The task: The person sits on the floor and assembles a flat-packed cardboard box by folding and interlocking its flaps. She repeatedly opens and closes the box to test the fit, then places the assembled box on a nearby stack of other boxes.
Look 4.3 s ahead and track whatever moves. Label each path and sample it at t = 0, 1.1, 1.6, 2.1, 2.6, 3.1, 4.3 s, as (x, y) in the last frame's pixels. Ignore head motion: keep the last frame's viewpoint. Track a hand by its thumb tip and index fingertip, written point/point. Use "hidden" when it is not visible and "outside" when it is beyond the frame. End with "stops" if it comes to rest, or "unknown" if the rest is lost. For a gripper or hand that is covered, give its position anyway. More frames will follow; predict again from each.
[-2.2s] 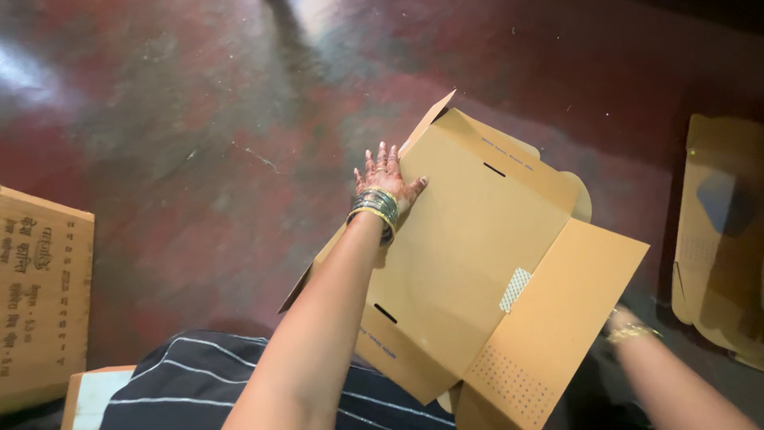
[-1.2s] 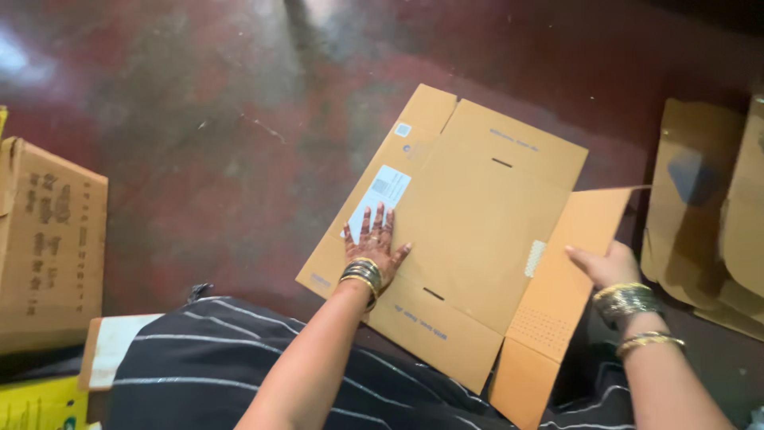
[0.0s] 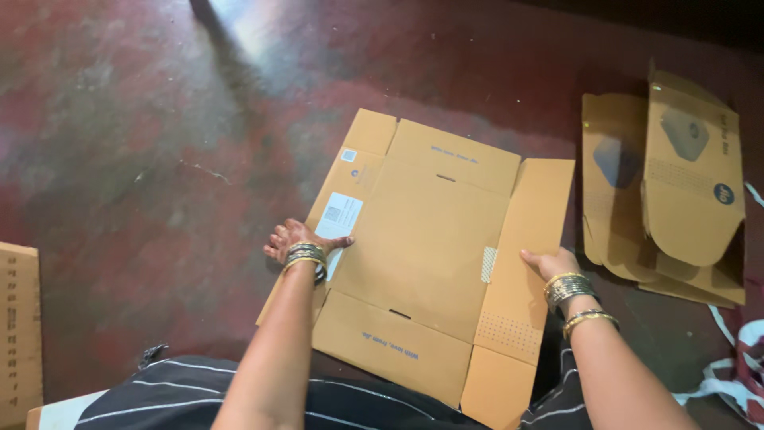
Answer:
large flattened brown cardboard box: (424, 251) (412, 214) (482, 144) (419, 213) (392, 213) (401, 219) (438, 174)
left hand: (352, 243)/(290, 224) (315, 201)/(310, 176) (312, 186)/(284, 170) (366, 244)/(368, 241) (329, 246)/(332, 242) (352, 262)/(348, 265) (407, 220)/(386, 204)
right hand: (522, 251)/(530, 248) (519, 214)/(507, 207) (544, 214)/(563, 191) (420, 267)/(396, 236) (444, 289)/(411, 240) (439, 298)/(410, 248) (537, 225)/(537, 233)

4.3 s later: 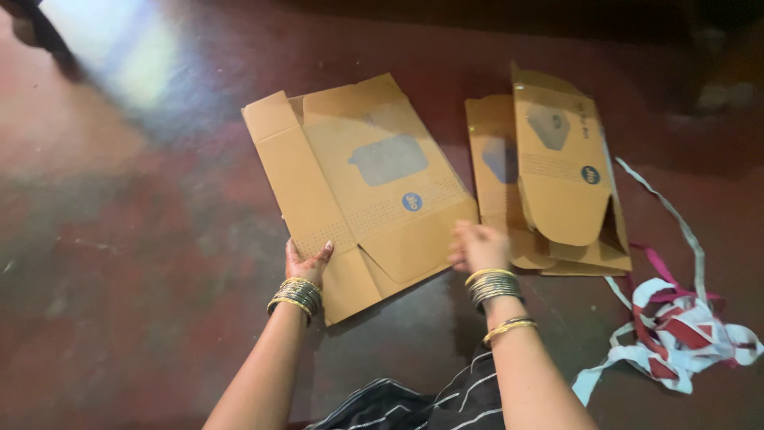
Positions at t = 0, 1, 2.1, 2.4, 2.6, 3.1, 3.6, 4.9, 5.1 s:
large flattened brown cardboard box: (356, 191) (398, 198) (411, 208) (403, 206) (369, 223) (378, 271) (434, 263) (442, 177) (446, 187)
bunch of small flattened Jio boxes: (549, 173) (556, 161) (548, 149) (507, 149) (450, 155) (412, 170) (461, 154) (528, 143) (536, 153)
left hand: (332, 245)/(307, 231) (356, 246)/(336, 228) (363, 246)/(341, 227) (369, 243)/(346, 223) (369, 242)/(346, 223) (366, 237)/(333, 220) (411, 226)/(388, 193) (414, 206)/(384, 166) (395, 211)/(366, 169)
right hand: (458, 228)/(460, 235) (587, 240)/(575, 256) (566, 222)/(569, 215) (535, 227)/(532, 222) (488, 228)/(486, 222) (448, 245)/(452, 247) (518, 205)/(547, 193) (545, 218)/(559, 173) (528, 222)/(542, 184)

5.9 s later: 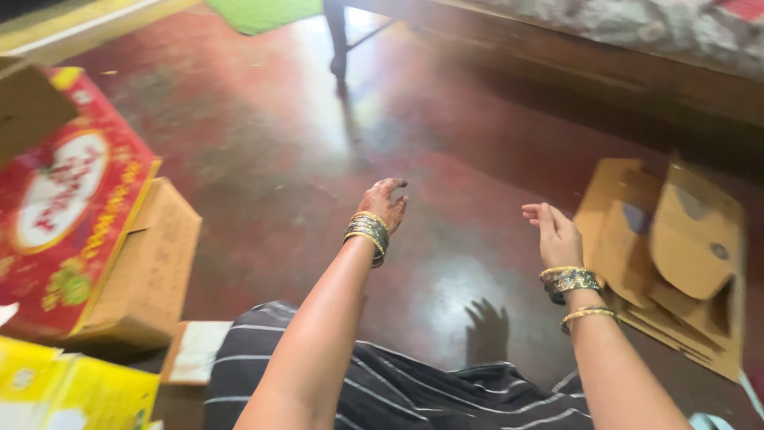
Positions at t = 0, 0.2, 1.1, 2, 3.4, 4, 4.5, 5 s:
brown Jio box with hinged lid: (30, 107) (30, 107) (30, 107) outside (338, 133) (446, 210) stops
left hand: (403, 199)/(404, 182) (354, 191)/(358, 174) outside outside/(12, 83) (300, 204)/(324, 171) (419, 259)/(428, 238) (413, 278)/(421, 251) (375, 243)/(366, 231)
right hand: (544, 205)/(528, 210) (467, 179)/(454, 187) (196, 183)/(204, 187) (135, 149)/(158, 141) (418, 183)/(415, 190) (505, 265)/(503, 267) (492, 280)/(495, 287) (511, 275)/(508, 285)

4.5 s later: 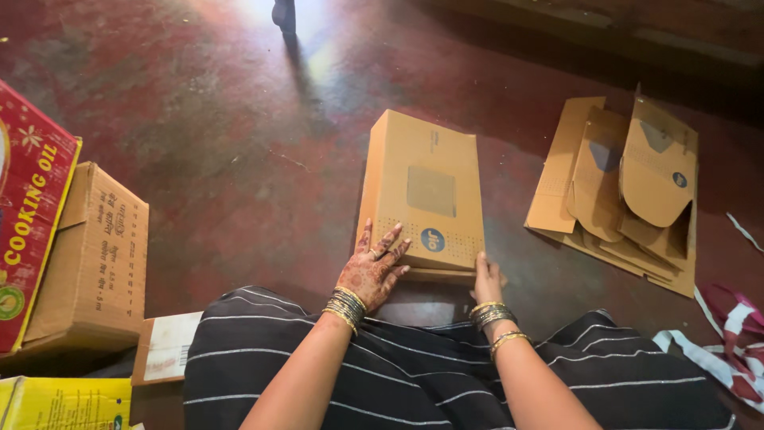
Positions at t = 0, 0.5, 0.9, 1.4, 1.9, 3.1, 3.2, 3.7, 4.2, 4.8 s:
brown Jio box with hinged lid: (424, 193) (430, 193) (430, 193) (429, 191) (430, 172) (456, 182) (456, 181) (430, 170) (430, 181) (426, 185)
left hand: (402, 270)/(408, 240) (356, 234)/(344, 222) (329, 228)/(335, 239) (346, 231)/(356, 232) (389, 198)/(382, 182) (409, 284)/(415, 251) (411, 282)/(414, 254) (403, 270)/(410, 233) (407, 278)/(408, 264) (406, 277)/(401, 267)
right hand: (483, 254)/(485, 259) (504, 250)/(501, 259) (510, 246)/(515, 237) (481, 244)/(488, 233) (462, 255)/(507, 220) (576, 165)/(588, 144) (581, 158)/(593, 142) (492, 196)/(512, 157) (504, 181)/(513, 156) (510, 164)/(518, 149)

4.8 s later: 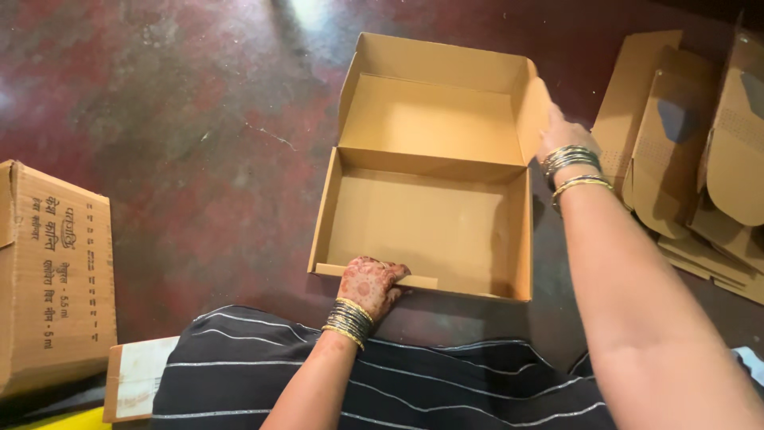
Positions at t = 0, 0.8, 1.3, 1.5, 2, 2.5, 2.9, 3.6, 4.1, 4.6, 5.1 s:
brown Jio box with hinged lid: (432, 167) (432, 168) (441, 170) (437, 174) (440, 172) (446, 174) (445, 183) (447, 176) (446, 177) (457, 195) (458, 227)
left hand: (409, 291)/(402, 278) (407, 293)/(401, 279) (403, 287)/(393, 257) (393, 288)/(394, 271) (384, 288)/(400, 266) (322, 241)/(319, 231) (348, 246)/(357, 258) (360, 281)/(341, 283) (360, 271)/(351, 286) (336, 247)/(335, 237) (312, 253)/(302, 226)
right hand: (541, 133)/(552, 111) (530, 182)/(553, 143) (436, 291)/(444, 280) (440, 295)/(450, 284) (435, 279)/(449, 248) (434, 277)/(447, 257) (493, 308)/(495, 289) (483, 304)/(488, 288) (474, 300)/(491, 287) (482, 290)/(507, 260) (482, 307)/(471, 227)

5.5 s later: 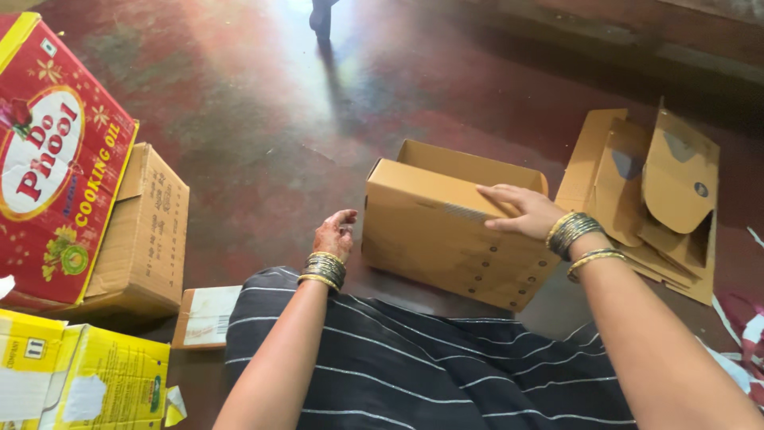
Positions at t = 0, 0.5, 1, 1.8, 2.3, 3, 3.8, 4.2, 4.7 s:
brown Jio box with hinged lid: (460, 225) (459, 212) (468, 203) (467, 196) (455, 199) (457, 201) (458, 196) (457, 195) (461, 199)
left hand: (346, 231)/(353, 214) (373, 201)/(370, 184) (377, 211)/(371, 180) (368, 181)/(371, 175) (365, 180)/(367, 176) (366, 186)/(369, 180) (367, 187)/(371, 176) (370, 190)/(371, 171) (360, 211)/(363, 207)
right hand: (486, 227)/(477, 186) (489, 217)/(480, 169) (385, 173)/(404, 146) (372, 177)/(387, 141) (378, 183)/(385, 142) (378, 189)/(384, 144) (379, 186)/(383, 143) (377, 189)/(381, 143) (375, 175)/(390, 141)

